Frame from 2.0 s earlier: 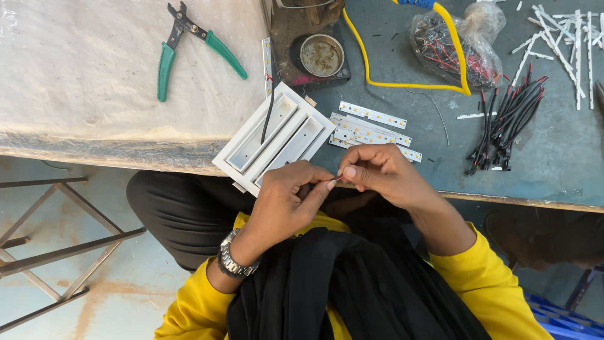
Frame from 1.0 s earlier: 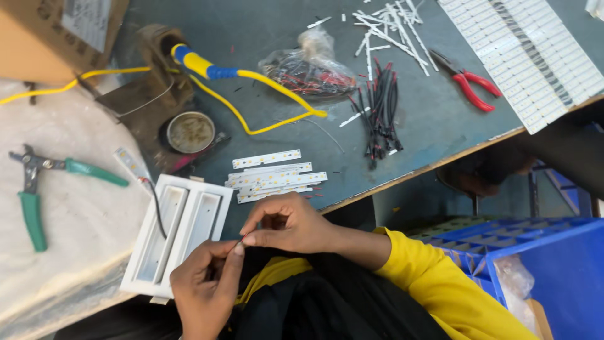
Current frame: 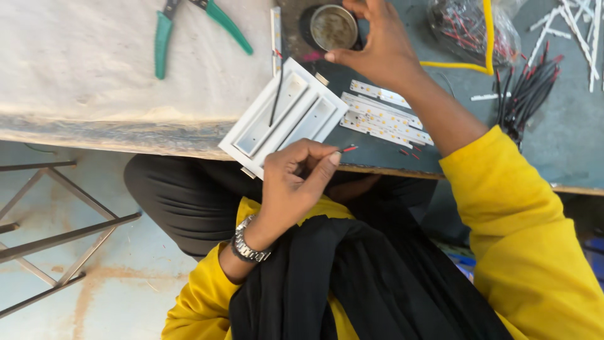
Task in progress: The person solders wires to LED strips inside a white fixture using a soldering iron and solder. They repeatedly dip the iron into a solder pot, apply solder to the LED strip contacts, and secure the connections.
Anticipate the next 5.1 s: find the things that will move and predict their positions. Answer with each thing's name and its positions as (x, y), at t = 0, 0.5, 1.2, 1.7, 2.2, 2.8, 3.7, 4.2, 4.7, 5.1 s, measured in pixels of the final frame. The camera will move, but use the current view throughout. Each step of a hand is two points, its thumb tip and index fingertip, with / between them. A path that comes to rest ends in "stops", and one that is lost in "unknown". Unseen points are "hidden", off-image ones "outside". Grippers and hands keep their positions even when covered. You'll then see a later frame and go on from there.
round metal flux tin: (333, 28) (379, 102) (408, 140) (416, 140) (417, 141) (412, 147) (411, 145) (416, 141) (416, 142) (417, 147)
black cable with red and black leads: (342, 150) (344, 142) (355, 150) (354, 150) (355, 150) (354, 151) (357, 147) stops
left hand: (335, 157)/(334, 156) (336, 145)/(335, 148) (349, 152)/(345, 154) (348, 151)/(343, 156) (349, 150)/(343, 156) (349, 151)/(343, 156) (353, 153)/(347, 153) (355, 153)/(348, 155) (351, 153)/(346, 155) (352, 148)/(347, 152)
right hand: (329, 57)/outside (379, 143)/(423, 71) (399, 185)/(430, 102) (399, 188)/(429, 107) (395, 188)/(420, 118) (393, 192)/(407, 130) (400, 188)/(420, 101) (404, 184)/(426, 93) (405, 182)/(433, 94) (406, 184)/(438, 102)

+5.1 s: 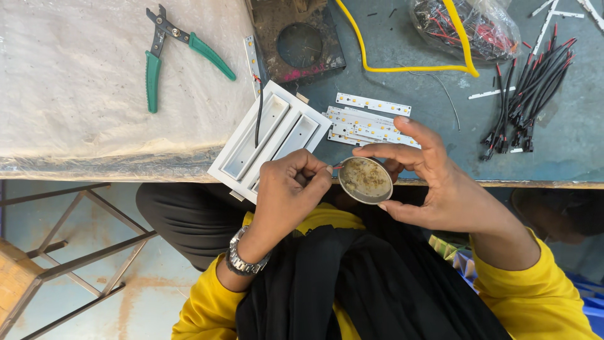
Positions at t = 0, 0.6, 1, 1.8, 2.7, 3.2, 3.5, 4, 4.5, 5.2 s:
round metal flux tin: (365, 179) (368, 131) (298, 60) (317, 47) stops
white light fixture: (270, 142) (270, 142) (251, 147) (260, 136) (273, 127) (272, 131) (271, 139) (267, 140) (269, 142) (264, 148)
black cable with red and black leads: (333, 168) (328, 171) (300, 182) (290, 154) (268, 133) (284, 132) (249, 162) (228, 152) (241, 166) (252, 179)
white LED strip: (373, 104) (373, 104) (373, 104) (359, 105) (361, 119) (378, 125) (337, 134) (290, 150) (292, 157) (292, 159)
left hand: (326, 170)/(322, 174) (318, 175)/(317, 176) (292, 186)/(292, 184) (283, 158)/(281, 154) (264, 132)/(252, 130) (280, 140)/(276, 133) (232, 149)/(230, 143) (203, 127)/(205, 122) (233, 158)/(236, 151) (261, 175)/(257, 170)
right hand: (384, 206)/(399, 122) (379, 161)/(405, 68) (299, 86)/(311, 21) (376, 116)/(373, 99) (381, 116)/(382, 89) (400, 122)/(404, 97) (354, 122)/(350, 94) (295, 132)/(285, 106) (292, 146)/(289, 125) (302, 151)/(301, 134)

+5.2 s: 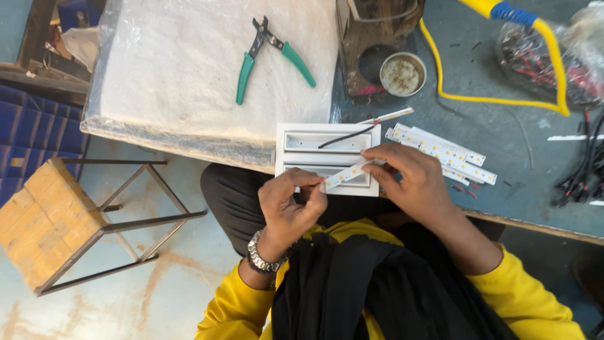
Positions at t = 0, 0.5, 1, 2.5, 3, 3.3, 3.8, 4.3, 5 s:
black cable with red and black leads: (313, 185) (314, 174) (313, 169) (314, 164) (309, 169) (311, 171) (307, 168) stops
white LED strip: (347, 174) (352, 174) (353, 168) (356, 159) (352, 165) (354, 167) (351, 163) (339, 166) (346, 164)
yellow and blue soldering iron: (483, 5) hidden hidden hidden hidden hidden outside outside outside
left hand: (322, 183)/(319, 178) (337, 193)/(338, 187) (333, 188)/(335, 182) (328, 195)/(333, 184) (327, 204)/(329, 194) (326, 205)/(331, 196) (326, 201)/(326, 190) (321, 197)/(319, 187) (322, 201)/(325, 187)
right hand: (364, 168)/(367, 152) (364, 169)/(365, 155) (361, 165)/(362, 150) (467, 109)/(471, 97) (469, 32)/(478, 33) unknown

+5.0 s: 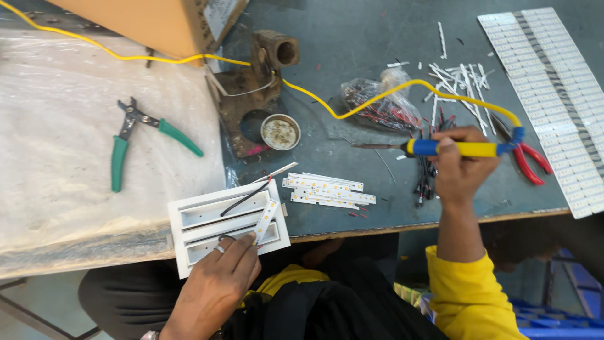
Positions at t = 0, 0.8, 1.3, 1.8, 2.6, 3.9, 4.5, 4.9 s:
black cable with red and black leads: (225, 237) (224, 239) (228, 238) (241, 228) stops
white LED strip: (265, 220) (264, 223) (270, 221) (282, 212) stops
yellow and blue soldering iron: (429, 147) (406, 140) (431, 150) (394, 217) (364, 227) (372, 224) (360, 230) (368, 227)
left hand: (251, 265)/(251, 249) (245, 267)/(247, 255) (253, 270)/(253, 257) (263, 260)/(263, 250) (263, 258)/(264, 247) (264, 259)/(262, 254) stops
right hand: (448, 138)/(442, 140) (420, 133)/(417, 132) (461, 144)/(458, 143) (423, 213)/(418, 203) (378, 223)/(374, 212) (390, 223)/(384, 212) (374, 229)/(369, 217) (384, 226)/(381, 214)

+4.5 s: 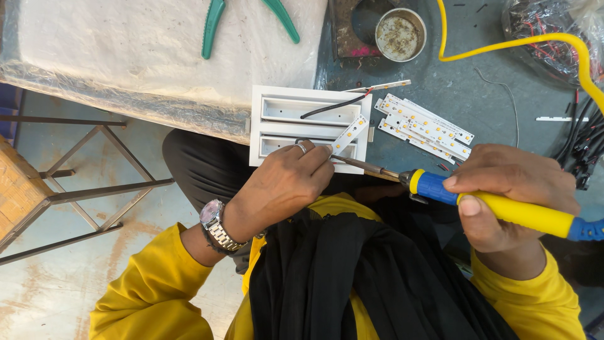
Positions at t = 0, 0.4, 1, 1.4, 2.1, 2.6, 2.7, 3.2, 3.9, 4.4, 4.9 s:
black cable with red and black leads: (301, 140) (301, 141) (300, 141) hidden hidden hidden hidden (337, 152) (319, 159) (292, 141) (333, 160)
white LED strip: (348, 135) (347, 137) (347, 137) (349, 139) (348, 137) (346, 135) (348, 135) (363, 128) (342, 136) (309, 136) (341, 164)
yellow and blue soldering iron: (439, 187) (450, 187) (520, 177) (537, 164) (526, 160) (524, 151) (526, 151) (518, 140) (412, 116) (393, 134) (442, 137)
left hand: (315, 178)/(316, 173) (315, 179)/(314, 175) (321, 178)/(317, 172) (328, 173)/(321, 166) (325, 174)/(315, 172) (328, 166)/(329, 155) (329, 166)/(330, 155) (333, 157)/(331, 155) (319, 162)/(314, 158) (299, 133)/(305, 132) (332, 162)/(322, 163)
right hand: (459, 191)/(457, 176) (475, 193)/(474, 177) (583, 186)/(559, 168) (594, 193)/(584, 178) (586, 185)/(565, 159) (574, 180)/(573, 156) (573, 179)/(572, 155) (519, 174)/(549, 154) (380, 149)/(388, 152) (343, 168)/(364, 162) (363, 174)/(413, 161)

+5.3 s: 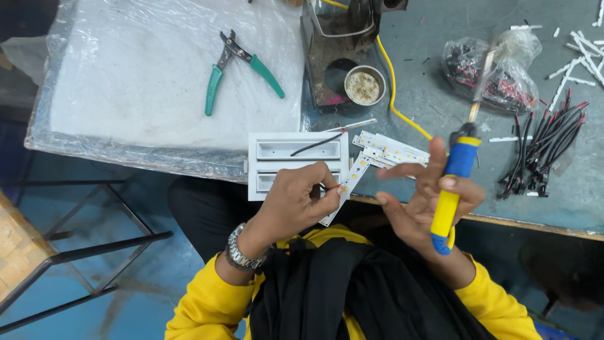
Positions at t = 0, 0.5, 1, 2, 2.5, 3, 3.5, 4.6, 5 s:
black cable with red and black leads: (338, 189) (326, 181) (322, 174) (328, 172) (334, 175) (338, 177) stops
white LED strip: (347, 187) (340, 176) (338, 170) (342, 169) (348, 170) (353, 171) (353, 173) stops
yellow and blue soldering iron: (462, 159) (390, 145) (385, 137) (388, 138) (392, 142) (415, 147) (523, 190) (452, 198) (448, 198)
left hand: (340, 189)/(328, 191) (324, 189)/(319, 188) (322, 177)/(321, 171) (331, 174)/(328, 172) (336, 177)/(330, 176) (336, 178)/(330, 180) (334, 177)/(328, 180) (335, 182)/(324, 181) (336, 183)/(324, 181)
right hand: (378, 194)/(437, 181) (347, 185)/(368, 171) (347, 174)/(366, 157) (349, 174)/(369, 158) (353, 177)/(374, 161) (373, 181)/(393, 167) (541, 199)/(540, 191) (457, 200)/(448, 191) (451, 203)/(443, 193)

